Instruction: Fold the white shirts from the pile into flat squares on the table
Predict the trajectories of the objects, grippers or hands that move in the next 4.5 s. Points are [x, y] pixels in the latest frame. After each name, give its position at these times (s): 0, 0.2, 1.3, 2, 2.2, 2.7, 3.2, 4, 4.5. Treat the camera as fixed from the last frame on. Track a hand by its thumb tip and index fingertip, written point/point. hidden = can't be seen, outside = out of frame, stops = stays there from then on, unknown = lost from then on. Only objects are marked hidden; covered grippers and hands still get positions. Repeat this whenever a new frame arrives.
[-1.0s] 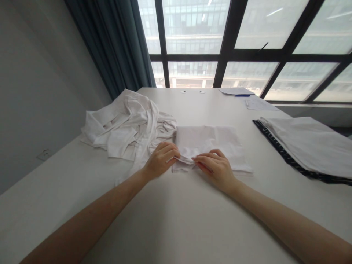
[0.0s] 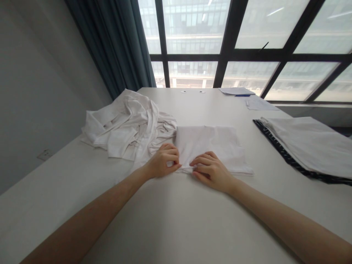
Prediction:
folded white shirt: [209, 147] [209, 147] [207, 156] [206, 161] [206, 161] [207, 161] [206, 163] [204, 175] [204, 177]
left hand: [181, 164]/[175, 167] [181, 167]/[176, 168] [173, 148]/[177, 138] [165, 146]/[175, 141] [165, 145]/[175, 141] [164, 146]/[175, 138] [181, 157]/[179, 142] [173, 146]/[177, 144] [172, 148]/[179, 142]
right hand: [193, 173]/[194, 175] [194, 168]/[194, 169] [193, 180]/[189, 184] [190, 186]/[185, 188] [184, 194]/[171, 188] [186, 201]/[172, 180] [219, 143]/[216, 135] [223, 140]/[221, 142] [221, 140]/[215, 138]

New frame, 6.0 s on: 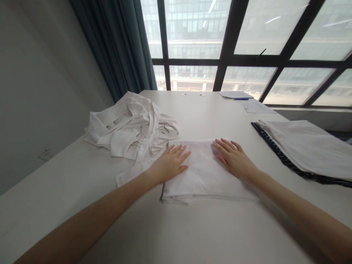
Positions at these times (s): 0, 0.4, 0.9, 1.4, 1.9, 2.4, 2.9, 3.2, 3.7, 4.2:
left hand: [188, 167]/[190, 154] [188, 200]/[196, 177] [189, 202]/[196, 184] [185, 190]/[194, 185] [176, 179]/[188, 174] [188, 199]/[192, 188] [185, 189]/[190, 185] [185, 191]/[185, 190] [178, 184]/[193, 177] [177, 194]/[196, 192]
right hand: [216, 156]/[212, 146] [218, 200]/[206, 179] [229, 181]/[219, 179] [230, 184]/[220, 180] [243, 172]/[236, 175] [231, 178]/[226, 176] [232, 175]/[228, 174] [236, 173]/[232, 172] [235, 171]/[231, 171] [246, 176]/[240, 177]

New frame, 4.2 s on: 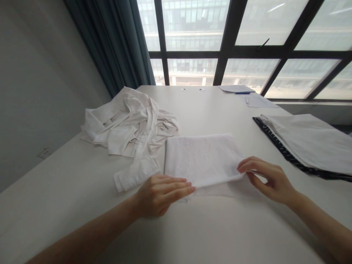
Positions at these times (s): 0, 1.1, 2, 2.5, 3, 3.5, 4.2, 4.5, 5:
left hand: [175, 193]/[195, 191] [184, 202]/[184, 193] [180, 190]/[183, 187] [165, 192]/[180, 186] [169, 182]/[179, 183] [180, 198]/[176, 187] [175, 173]/[171, 178] [174, 170]/[172, 173] [181, 183]/[185, 179]
right hand: [248, 174]/[241, 175] [235, 185]/[232, 188] [216, 203]/[204, 196] [190, 197]/[179, 198] [193, 197]/[187, 197] [196, 186]/[192, 186] [197, 182]/[195, 184] [191, 188]/[196, 178] [193, 186]/[192, 182]

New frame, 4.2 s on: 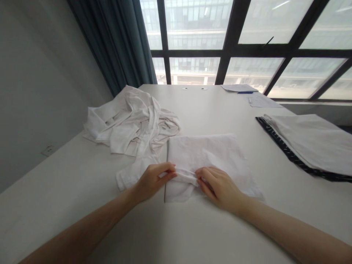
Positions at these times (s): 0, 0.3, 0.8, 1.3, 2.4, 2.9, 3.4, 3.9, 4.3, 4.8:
folded white shirt: [206, 162] [206, 161] [206, 162] [206, 161] [206, 163] [206, 164] [206, 166] [205, 179] stops
left hand: [177, 173]/[173, 177] [176, 170]/[174, 172] [183, 182]/[187, 179] [181, 180]/[187, 177] [182, 199]/[178, 199] [184, 203]/[175, 204] [181, 201]/[187, 165] [187, 179]/[187, 170] [193, 173]/[194, 152] [178, 160]/[177, 145]
right hand: [199, 181]/[197, 183] [193, 187]/[198, 178] [195, 186]/[194, 181] [192, 190]/[192, 182] [197, 199]/[196, 198] [197, 199]/[196, 203] [203, 182]/[198, 159] [205, 179]/[202, 166] [203, 167]/[198, 152] [225, 153]/[226, 141]

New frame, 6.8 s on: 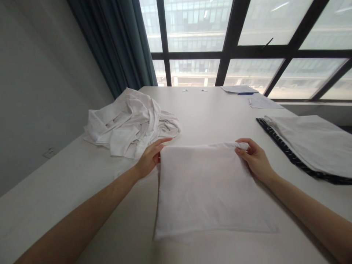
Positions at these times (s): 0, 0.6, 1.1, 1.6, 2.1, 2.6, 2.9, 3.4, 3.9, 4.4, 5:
folded white shirt: [208, 187] [209, 190] [209, 192] [209, 194] [210, 205] [211, 207] [210, 212] [211, 215] [211, 207] [210, 195] [209, 193]
left hand: [165, 146]/[171, 140] [172, 152]/[174, 146] [174, 156]/[175, 148] [177, 156]/[177, 150] [189, 168]/[182, 167] [184, 162]/[182, 165] [193, 172]/[197, 168] [197, 178]/[200, 175] [191, 169]/[193, 167] [179, 156]/[177, 154] [173, 151]/[172, 152]
right hand: [235, 149]/[237, 144] [237, 149]/[235, 141] [232, 150]/[235, 148] [233, 152]/[233, 149] [226, 160]/[220, 148] [223, 164]/[220, 165] [219, 173]/[210, 170] [215, 176]/[209, 178] [222, 164]/[222, 164] [226, 157]/[229, 156] [229, 157]/[232, 156]

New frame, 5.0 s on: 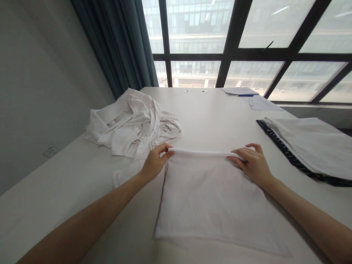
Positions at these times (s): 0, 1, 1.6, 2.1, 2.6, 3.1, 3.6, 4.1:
folded white shirt: [210, 193] [210, 198] [209, 194] [209, 195] [209, 201] [209, 208] stops
left hand: [174, 151]/[173, 152] [179, 159]/[180, 156] [176, 155]/[178, 153] [180, 158]/[180, 153] [180, 164]/[184, 163] [196, 175]/[197, 163] [188, 166]/[191, 165] [193, 173]/[206, 173]
right hand: [229, 158]/[232, 157] [230, 160]/[232, 159] [232, 154]/[231, 153] [234, 158]/[234, 155] [220, 168]/[218, 152] [225, 168]/[215, 169] [226, 161]/[223, 159] [217, 171]/[214, 161]

